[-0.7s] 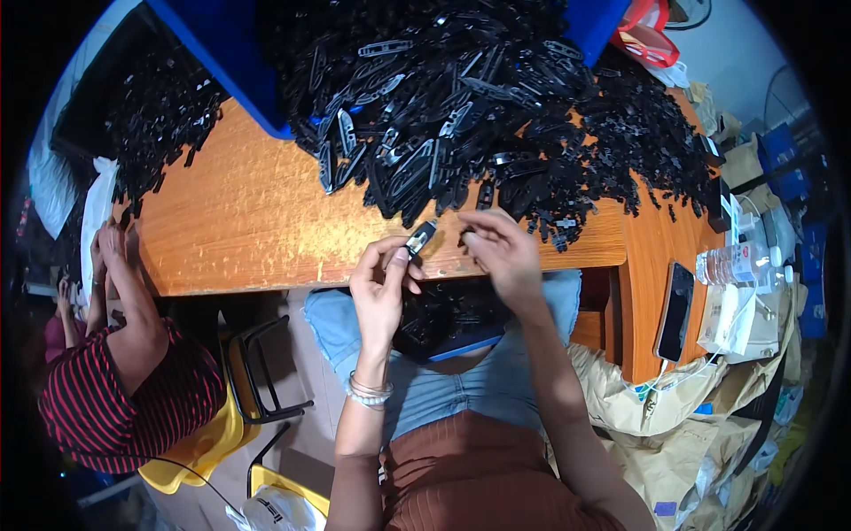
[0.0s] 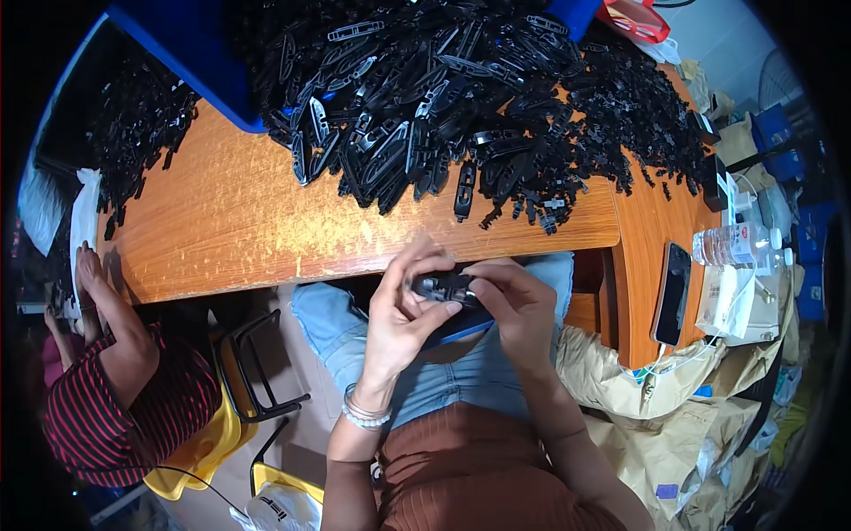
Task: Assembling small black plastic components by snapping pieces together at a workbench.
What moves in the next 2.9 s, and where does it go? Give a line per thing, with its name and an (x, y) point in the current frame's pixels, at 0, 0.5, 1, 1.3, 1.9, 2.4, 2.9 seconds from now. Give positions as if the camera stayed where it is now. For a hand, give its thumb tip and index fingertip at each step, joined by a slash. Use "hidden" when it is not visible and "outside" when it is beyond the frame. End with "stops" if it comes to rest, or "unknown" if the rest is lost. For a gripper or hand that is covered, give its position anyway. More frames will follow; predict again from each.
black oblong plastic clip body: (464, 190) (464, 190) (464, 190) (453, 205) (430, 272) (470, 319) hidden
small black plastic insert: (491, 218) (491, 218) (491, 218) (481, 219) (455, 268) hidden hidden
left hand: (454, 303)/(440, 257) (445, 307)/(443, 290) (460, 235)/(439, 230) (454, 216)/(435, 212) (448, 283)/(444, 259) (443, 318)/(449, 301) (499, 195)/(499, 183)
right hand: (477, 282)/(470, 270) (464, 306)/(462, 282) (489, 282)/(479, 262) (500, 225)/(497, 215) (476, 277)/(466, 264) (464, 328)/(454, 312) (536, 208)/(537, 193)

